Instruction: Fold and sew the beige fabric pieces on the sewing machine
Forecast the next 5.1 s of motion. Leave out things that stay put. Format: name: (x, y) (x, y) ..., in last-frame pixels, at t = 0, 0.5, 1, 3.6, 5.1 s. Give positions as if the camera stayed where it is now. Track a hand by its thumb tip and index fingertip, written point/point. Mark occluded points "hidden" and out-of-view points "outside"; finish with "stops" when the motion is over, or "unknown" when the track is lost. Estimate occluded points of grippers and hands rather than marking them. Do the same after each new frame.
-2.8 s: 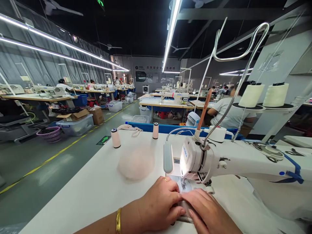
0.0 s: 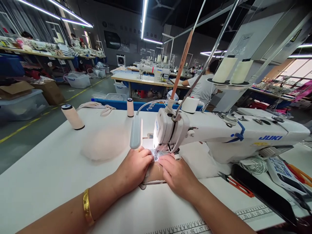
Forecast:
sheer beige fabric piece: (155, 157) (151, 144) hidden hidden hidden
left hand: (148, 159)/(154, 162) (157, 141)/(154, 142) unknown
right hand: (168, 168)/(159, 168) (166, 167)/(156, 162) (162, 180)/(150, 183) (169, 220)/(167, 206) (178, 200)/(173, 181)

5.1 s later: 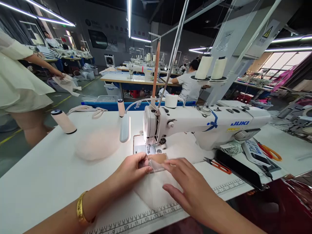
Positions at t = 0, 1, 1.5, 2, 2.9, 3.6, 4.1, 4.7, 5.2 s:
sheer beige fabric piece: (152, 183) (151, 182) (150, 184) (150, 184) (150, 185) (154, 181) (152, 176) (152, 171) (149, 170)
left hand: (152, 168)/(142, 168) (152, 161)/(147, 167) (152, 162)/(146, 166) (152, 162)/(147, 167) (152, 162)/(145, 170) (147, 161)/(148, 170) (146, 160)/(149, 166) (145, 158)/(150, 160) (137, 180)/(146, 178)
right hand: (166, 183)/(161, 168) (151, 162)/(154, 166) (151, 163)/(154, 166) (151, 163)/(152, 164) (153, 162)/(156, 168) (154, 157)/(153, 159) (157, 158)/(151, 160) (158, 154)/(151, 153) (150, 184)/(151, 170)

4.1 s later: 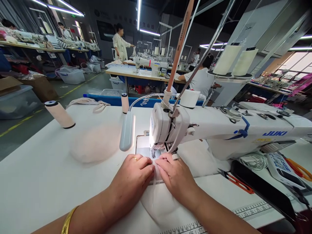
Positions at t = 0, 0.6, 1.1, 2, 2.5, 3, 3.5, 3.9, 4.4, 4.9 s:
sheer beige fabric piece: (157, 189) (156, 181) (153, 181) (157, 161) (156, 176) (154, 171) (154, 170) (152, 170) (143, 188) (144, 188)
left hand: (151, 168)/(153, 174) (150, 165)/(155, 167) (138, 193)/(150, 191) (154, 166)/(150, 171) (151, 180)/(154, 188) (148, 169)/(154, 174) (147, 165)/(150, 171) (145, 170)/(148, 177) (142, 170)/(135, 171) (148, 168)/(136, 168)
right hand: (163, 165)/(155, 167) (164, 160)/(156, 158) (155, 200)/(156, 182) (164, 160)/(159, 166) (156, 187)/(168, 191) (156, 184)/(158, 181) (154, 184)/(151, 173) (153, 185)/(152, 179) (148, 204)/(147, 202) (154, 178)/(153, 182)

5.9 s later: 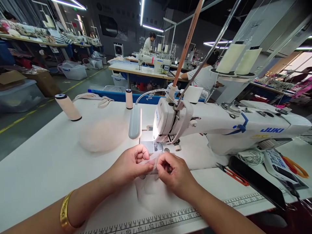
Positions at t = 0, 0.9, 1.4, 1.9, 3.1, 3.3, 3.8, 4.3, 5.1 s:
sheer beige fabric piece: (151, 174) (142, 170) (149, 170) (149, 166) (158, 174) (158, 173) (152, 168) (156, 194) (151, 186)
left hand: (159, 166)/(146, 160) (148, 164)/(142, 160) (154, 172)/(147, 168) (151, 162)/(147, 169) (144, 166)/(151, 177) (142, 162)/(147, 176) (140, 159)/(146, 167) (166, 199)/(168, 184) (161, 163)/(151, 169)
right hand: (159, 166)/(161, 170) (186, 172)/(186, 178) (160, 156)/(163, 163) (164, 172)/(166, 178) (164, 160)/(166, 167) (166, 164)/(166, 170) (180, 194)/(178, 169) (162, 176)/(167, 181) (156, 164)/(159, 166)

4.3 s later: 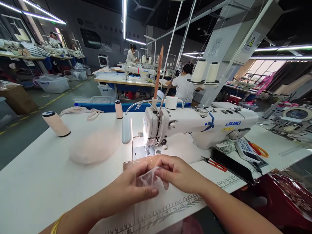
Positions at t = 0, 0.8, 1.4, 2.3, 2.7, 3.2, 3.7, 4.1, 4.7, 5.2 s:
sheer beige fabric piece: (150, 189) (146, 185) (146, 183) (149, 172) (150, 172) (149, 170) (152, 155) (152, 154) (151, 171) (151, 168)
left hand: (158, 190)/(160, 178) (153, 163)/(145, 171) (143, 165)/(142, 168) (145, 162)/(148, 166) (146, 162)/(150, 161) (143, 169)/(150, 167) (141, 157)/(144, 161) (145, 158)/(149, 162) (145, 168)/(149, 175) (142, 166)/(150, 170)
right hand: (153, 172)/(159, 177) (149, 166)/(152, 167) (151, 163)/(155, 165) (157, 158)/(150, 160) (157, 156)/(150, 155) (153, 168)/(150, 162) (158, 151)/(157, 157) (157, 149)/(157, 158) (153, 177)/(157, 177) (154, 174)/(155, 172)

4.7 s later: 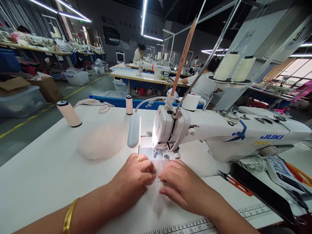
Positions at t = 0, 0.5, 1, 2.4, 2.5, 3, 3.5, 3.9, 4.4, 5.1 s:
sheer beige fabric piece: (157, 179) (157, 175) (157, 172) (156, 166) (157, 166) (156, 161) (156, 158) (153, 177) (156, 173) (157, 165)
left hand: (150, 173)/(154, 182) (148, 170)/(156, 177) (150, 165)/(153, 172) (147, 164)/(153, 171) (147, 169)/(153, 173) (148, 162)/(153, 166) unknown
right hand: (159, 187)/(163, 187) (160, 183)/(161, 180) (157, 193)/(159, 179) (157, 180)/(160, 176) (157, 179)/(160, 177) (158, 173)/(159, 172) (160, 169)/(156, 165) (160, 176)/(152, 170) (167, 176)/(159, 179) (169, 171)/(160, 173)

